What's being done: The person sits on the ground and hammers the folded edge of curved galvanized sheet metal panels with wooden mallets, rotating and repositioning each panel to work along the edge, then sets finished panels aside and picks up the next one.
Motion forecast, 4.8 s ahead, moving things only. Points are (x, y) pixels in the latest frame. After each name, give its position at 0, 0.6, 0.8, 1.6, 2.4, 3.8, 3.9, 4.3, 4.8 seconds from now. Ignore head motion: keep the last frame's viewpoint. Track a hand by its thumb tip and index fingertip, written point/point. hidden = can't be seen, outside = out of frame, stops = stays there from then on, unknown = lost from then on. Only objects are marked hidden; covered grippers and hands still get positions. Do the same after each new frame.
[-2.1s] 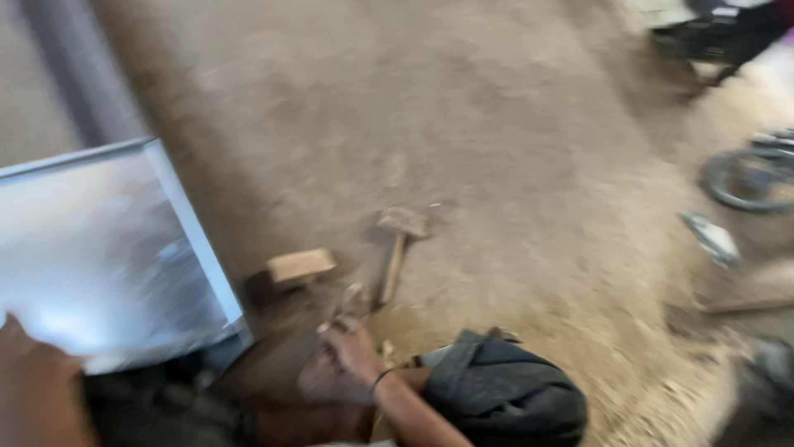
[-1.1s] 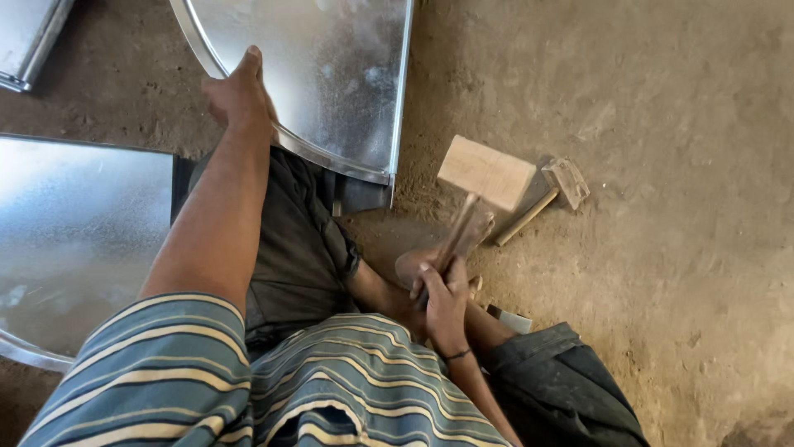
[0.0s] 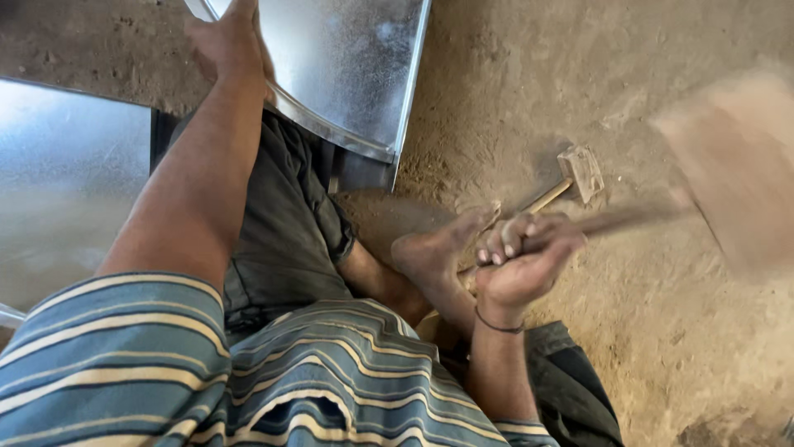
wooden mallet with smooth block head: (707, 192) (547, 124) (542, 95) (551, 38) (638, 37) outside outside outside outside
quarter-circle galvanized metal panel: (337, 37) (331, 28) (329, 27) outside outside outside outside outside outside
left hand: outside/(188, 6) outside outside outside outside outside outside outside outside
right hand: (519, 229)/(482, 232) (506, 201)/(470, 215) (507, 171)/(473, 194) (511, 134)/(482, 162) (521, 100)/(492, 123) outside outside outside outside

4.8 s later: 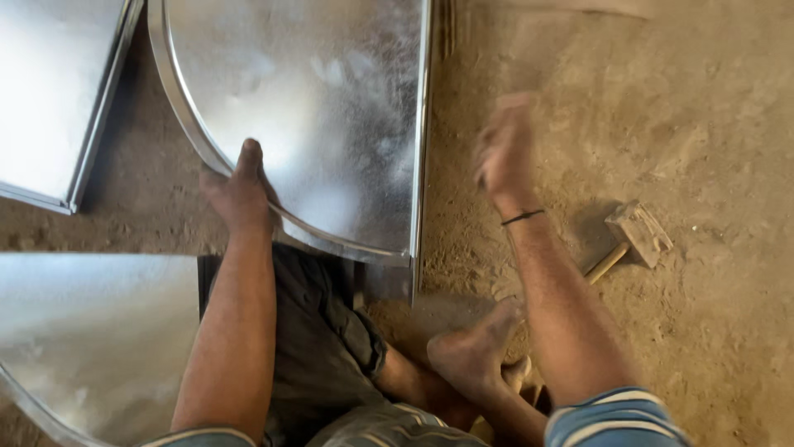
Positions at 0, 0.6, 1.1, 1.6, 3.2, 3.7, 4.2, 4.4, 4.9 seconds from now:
wooden mallet with smooth block head: (558, 19) (630, 54) (578, 82) (479, 165) (599, 282) (492, 296) (507, 331) (503, 341) (491, 320)
quarter-circle galvanized metal panel: (310, 112) (314, 120) (306, 111) (311, 124) (325, 166) (322, 133) (358, 220) (321, 255) (289, 205)
left hand: (253, 144)/(237, 149) (252, 145)/(232, 144) (250, 146)/(223, 137) (250, 142)/(223, 131) (251, 143)/(231, 136) (269, 189)/(250, 184) (338, 227)/(314, 236) (235, 258)/(216, 274) (178, 163)/(152, 169)
right hand: (546, 100)/(513, 127) (544, 143)/(506, 166) (531, 178)/(506, 209) (491, 244)/(481, 252) (524, 345)/(491, 350) (448, 363)/(448, 366) (468, 374)/(462, 383) (475, 374)/(464, 386) (475, 358)/(465, 373)

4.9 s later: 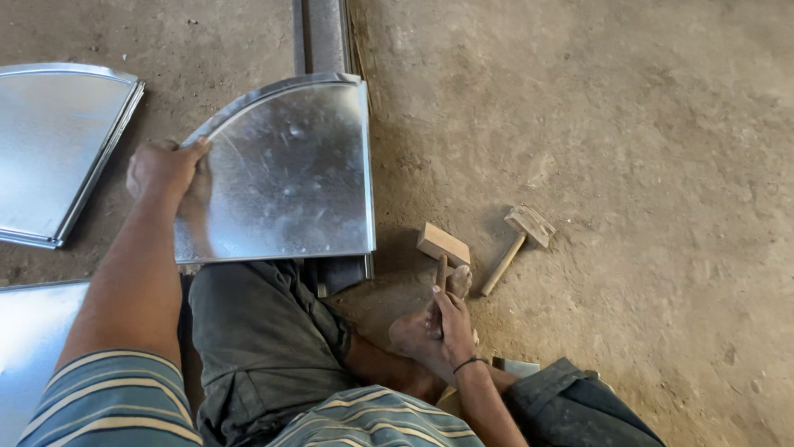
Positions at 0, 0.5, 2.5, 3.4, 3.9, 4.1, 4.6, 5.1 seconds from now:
wooden mallet with smooth block head: (443, 255) (432, 235) (244, 102) (410, 233) (412, 237) (415, 238) (414, 232) (414, 230)
quarter-circle galvanized metal panel: (285, 180) (274, 160) (224, 160) (271, 157) (272, 155) (272, 154) (273, 152) (272, 147)
left hand: (213, 144)/(189, 156) (213, 132)/(184, 140) (157, 129)/(167, 163) (217, 134)/(186, 138) unknown
right hand: (438, 289)/(434, 304) (431, 269)/(427, 283) (311, 146)/(298, 124) (422, 283)/(428, 267) (416, 286)/(420, 270) (418, 286)/(422, 270) (422, 280)/(424, 266) (423, 276)/(424, 262)

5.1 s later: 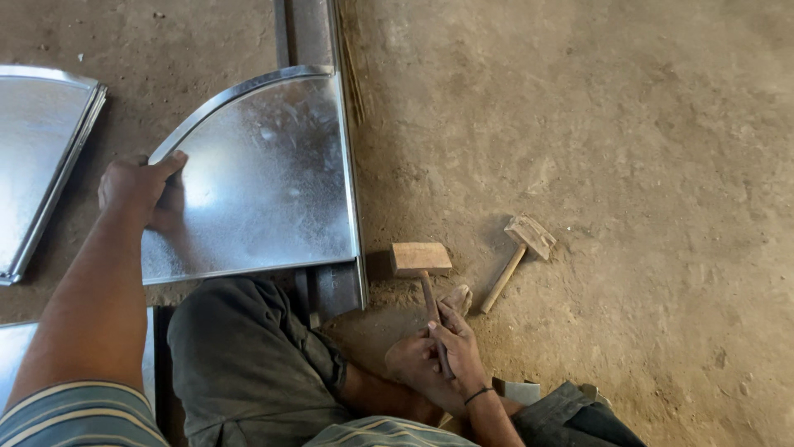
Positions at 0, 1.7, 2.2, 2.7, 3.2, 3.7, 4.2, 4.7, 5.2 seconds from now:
wooden mallet with smooth block head: (423, 269) (401, 248) (404, 212) (560, 184) (398, 184) (501, 148) (403, 116) (470, 120) (459, 86)
left hand: (196, 156)/(159, 162) (222, 196)/(164, 141) (223, 196)/(164, 145) (223, 200)/(170, 166) (227, 195)/(165, 132) (222, 193)/(167, 146) (221, 194)/(160, 136) (221, 189)/(162, 139) (224, 186)/(173, 130)
right hand: (434, 324)/(434, 304) (408, 304)/(405, 328) (421, 271)/(414, 294) (477, 255)/(447, 268) (419, 238)/(412, 266) (444, 209)/(422, 233) (411, 180)/(407, 207) (435, 154)/(420, 175) (439, 137)/(423, 160)

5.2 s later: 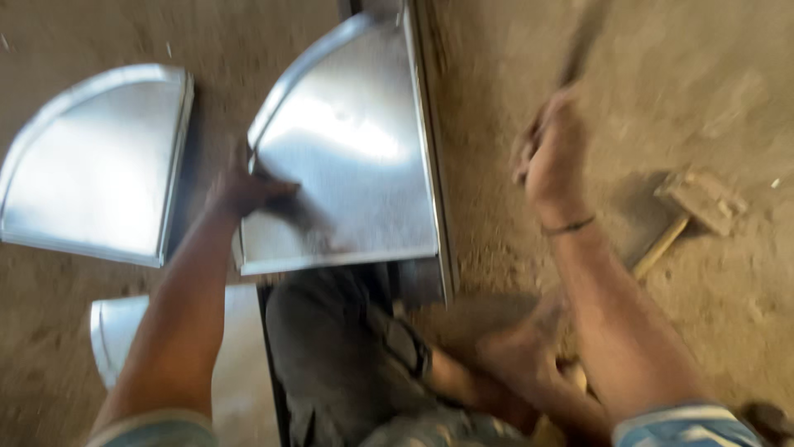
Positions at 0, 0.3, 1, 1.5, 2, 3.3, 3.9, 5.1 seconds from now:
wooden mallet with smooth block head: (593, 19) outside (556, 2) outside (493, 63) (532, 153) (512, 201) (498, 249)
left hand: (296, 187)/(244, 130) (298, 188)/(247, 126) (295, 184)/(238, 134) (297, 183)/(241, 122) (302, 185)/(239, 128) (313, 194)/(258, 134) stops
right hand: (552, 112)/(527, 143) (522, 83)/(505, 118) (522, 35)/(505, 73) (536, 69)/(514, 109) (499, 147)/(493, 183) (528, 244)/(511, 269) (521, 283)/(511, 312) (501, 325)/(497, 342)

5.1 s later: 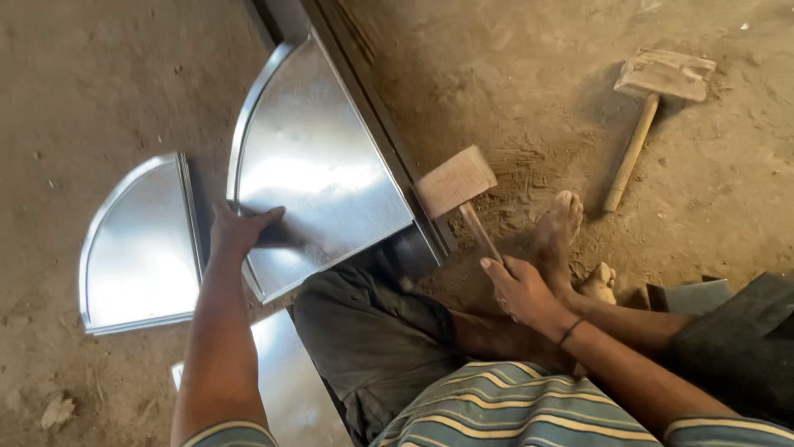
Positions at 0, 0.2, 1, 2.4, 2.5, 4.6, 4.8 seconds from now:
wooden mallet with smooth block head: (460, 192) (468, 200) (499, 240) (449, 217) (448, 218) (493, 239) (479, 226)
quarter-circle galvanized metal panel: (313, 174) (307, 187) (288, 270) (48, 329) (52, 326) (195, 297) (195, 297)
quarter-circle galvanized metal panel: (275, 385) (275, 385) (275, 385) (275, 385) (275, 385) (329, 317) (330, 350)
left hand: (286, 207)/(217, 181) (280, 212)/(217, 199) (328, 241)/(348, 234) (191, 319)/(143, 324) (190, 319)/(149, 323) (378, 356)/(367, 361) (384, 392)/(372, 396)
right hand: (486, 259)/(491, 278) (478, 282)/(497, 294) (503, 311)/(510, 306) (462, 283)/(475, 297) (460, 283)/(473, 296) (486, 304)/(479, 287) (475, 290)/(488, 291)

